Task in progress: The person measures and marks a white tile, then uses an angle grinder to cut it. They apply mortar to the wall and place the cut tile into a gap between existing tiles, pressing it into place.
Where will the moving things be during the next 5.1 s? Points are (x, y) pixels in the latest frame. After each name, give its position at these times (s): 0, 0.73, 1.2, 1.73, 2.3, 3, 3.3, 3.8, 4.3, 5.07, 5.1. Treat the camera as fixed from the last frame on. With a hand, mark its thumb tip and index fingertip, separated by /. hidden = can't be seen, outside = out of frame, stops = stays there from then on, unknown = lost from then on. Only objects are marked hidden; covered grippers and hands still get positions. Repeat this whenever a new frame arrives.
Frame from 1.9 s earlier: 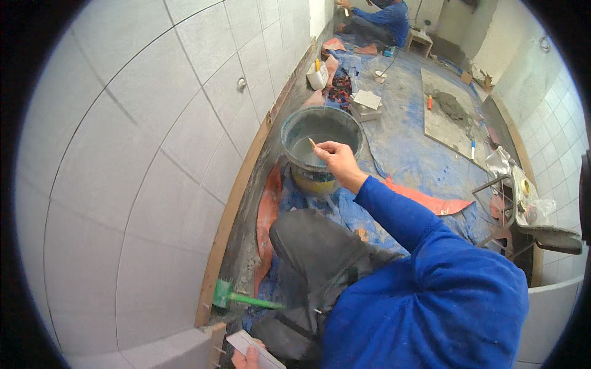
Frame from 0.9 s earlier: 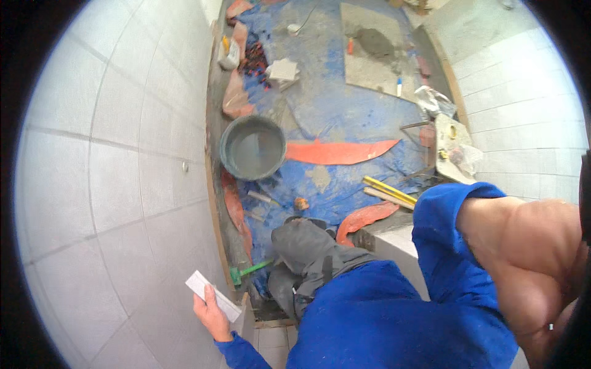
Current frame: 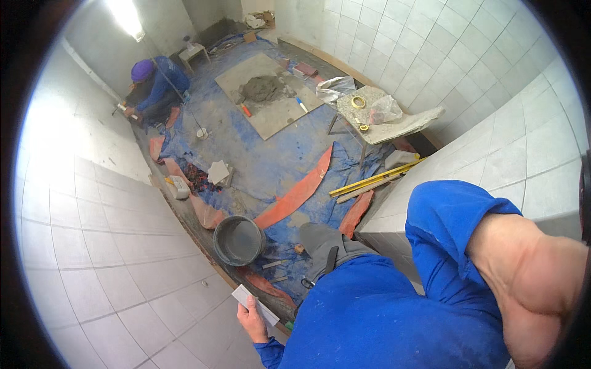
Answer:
narrow white tile strip: (256, 305) (248, 118) (251, 83) (239, 51) (218, 42) (204, 37) (226, 25) (257, 5) (277, 0) (300, 23) (301, 23)
left hand: (247, 295)/(250, 292) (238, 102)/(249, 107) (249, 71)/(254, 78) (240, 44)/(242, 48) (213, 88)/(211, 91) (209, 33)/(208, 36) (228, 22)/(226, 25) (259, 1)/(257, 4) outside (300, 22)/(299, 23) (301, 23)/(299, 24)

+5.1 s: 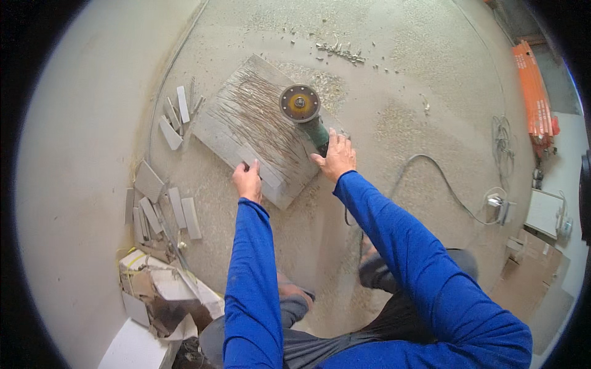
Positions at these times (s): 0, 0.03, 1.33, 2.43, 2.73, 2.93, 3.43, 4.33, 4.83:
green angle grinder: (314, 128) (313, 127) (285, 142) (312, 156) (296, 156) (299, 152) stops
left hand: (258, 165)/(255, 168) (258, 159)/(254, 162) (264, 129)/(283, 133) (295, 135)/(303, 139) (279, 137)/(285, 142) (282, 135)/(287, 139) (287, 126)/(294, 129) (283, 127)/(291, 131) (286, 126)/(291, 138)
right hand: (318, 156)/(334, 132) (314, 154)/(332, 130) (288, 171)/(290, 150) (304, 177)/(318, 154) (293, 180)/(308, 151) (295, 176)/(308, 146) (297, 168)/(308, 146) (293, 169)/(302, 147) (293, 172)/(303, 149)

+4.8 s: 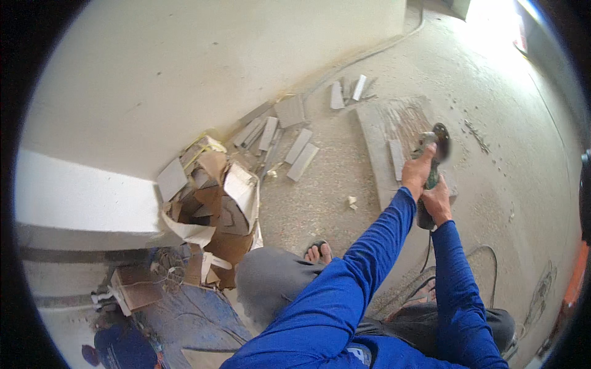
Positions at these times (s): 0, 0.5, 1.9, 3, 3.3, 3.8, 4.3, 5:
narrow white tile strip: (397, 160) (397, 160) (397, 160) (397, 160) (397, 160) (397, 160) (397, 160) (387, 152)
green angle grinder: (431, 173) (432, 163) (436, 158) (439, 157) (436, 162) (423, 178) (423, 183) (383, 152)
left hand: (434, 148)/(423, 165) (431, 138)/(426, 155) (436, 132)/(433, 147) (439, 130)/(437, 147) (437, 137)/(427, 156) (424, 155)/(424, 163) (414, 162)/(410, 168) (374, 172)/(371, 160)
right hand: (415, 185)/(429, 176) (416, 175)/(428, 166) (420, 170)/(433, 161) (421, 170)/(434, 160) (420, 176)/(433, 166) (408, 196)/(428, 188) (413, 198)/(429, 192) (377, 169)/(391, 165)

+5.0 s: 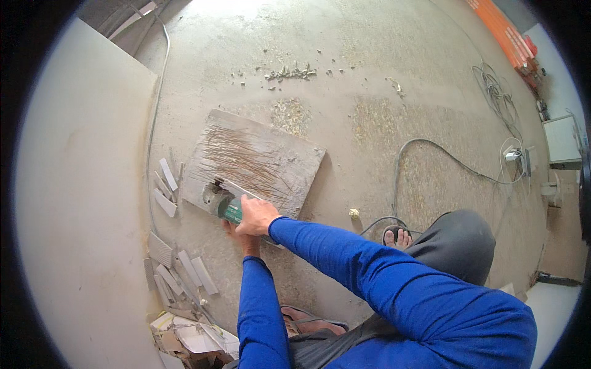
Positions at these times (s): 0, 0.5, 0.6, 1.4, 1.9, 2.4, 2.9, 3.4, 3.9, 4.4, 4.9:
green angle grinder: (230, 209) (231, 209) (230, 210) (231, 210) (231, 209) (232, 208) (234, 210) (236, 212) (238, 214) (242, 216) (247, 218)
right hand: (240, 229)/(249, 206) (241, 229)/(248, 206) (240, 229)/(248, 206) (241, 227)/(249, 206) (241, 226)/(249, 205) (242, 227)/(251, 206) (244, 230)/(253, 207) (247, 232)/(256, 209) (250, 236)/(259, 210) (254, 238)/(263, 213) (259, 240)/(268, 215)

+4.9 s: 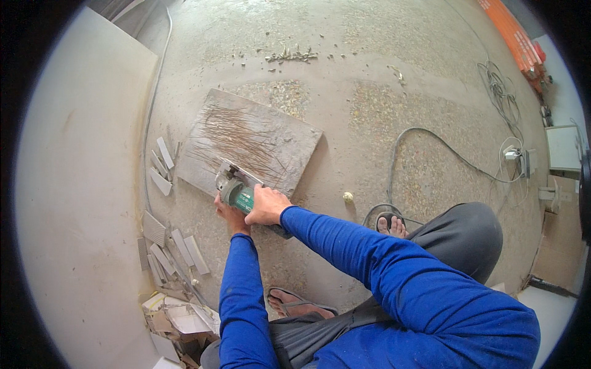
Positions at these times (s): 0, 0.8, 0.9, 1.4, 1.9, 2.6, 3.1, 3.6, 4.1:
green angle grinder: (241, 197) (243, 198) (243, 198) (248, 202) (253, 205) (260, 210) (243, 191) (224, 184) (223, 184)
left hand: (243, 196)/(232, 187) (240, 197)/(229, 187) (239, 197)/(229, 187) (244, 197)/(232, 183) (248, 194)/(231, 177) (245, 192)/(230, 175) (247, 196)/(235, 184) (248, 203)/(235, 190) (244, 204)/(232, 191)
right hand: (251, 220)/(262, 195) (252, 222)/(263, 197) (253, 222)/(264, 198) (256, 224)/(268, 200) (261, 228)/(272, 204) (269, 235)/(280, 208) (250, 216)/(262, 191) (231, 205)/(242, 182) (231, 205)/(242, 181)

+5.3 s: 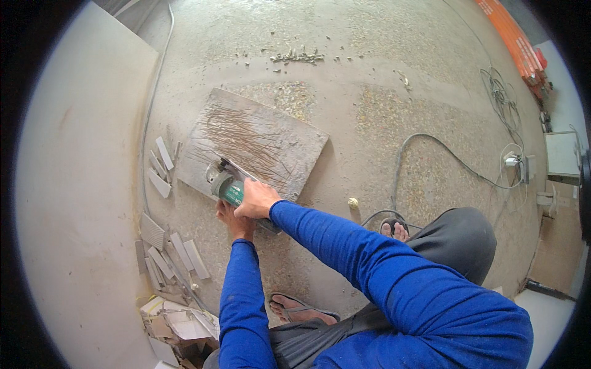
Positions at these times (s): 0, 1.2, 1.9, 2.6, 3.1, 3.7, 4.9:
green angle grinder: (231, 190) (241, 197) (247, 201) (251, 204) (253, 207) (257, 209) (282, 203)
left hand: (250, 202)/(234, 191) (248, 203)/(233, 190) (242, 202)/(233, 189) (244, 200)/(230, 187) (247, 199)/(237, 186) (249, 198)/(235, 182) (238, 189)/(230, 180)
right hand: (241, 212)/(251, 191) (249, 220)/(260, 197) (255, 226)/(266, 200) (259, 229)/(270, 203) (261, 231)/(273, 205) (265, 233)/(276, 207) (285, 227)/(301, 203)

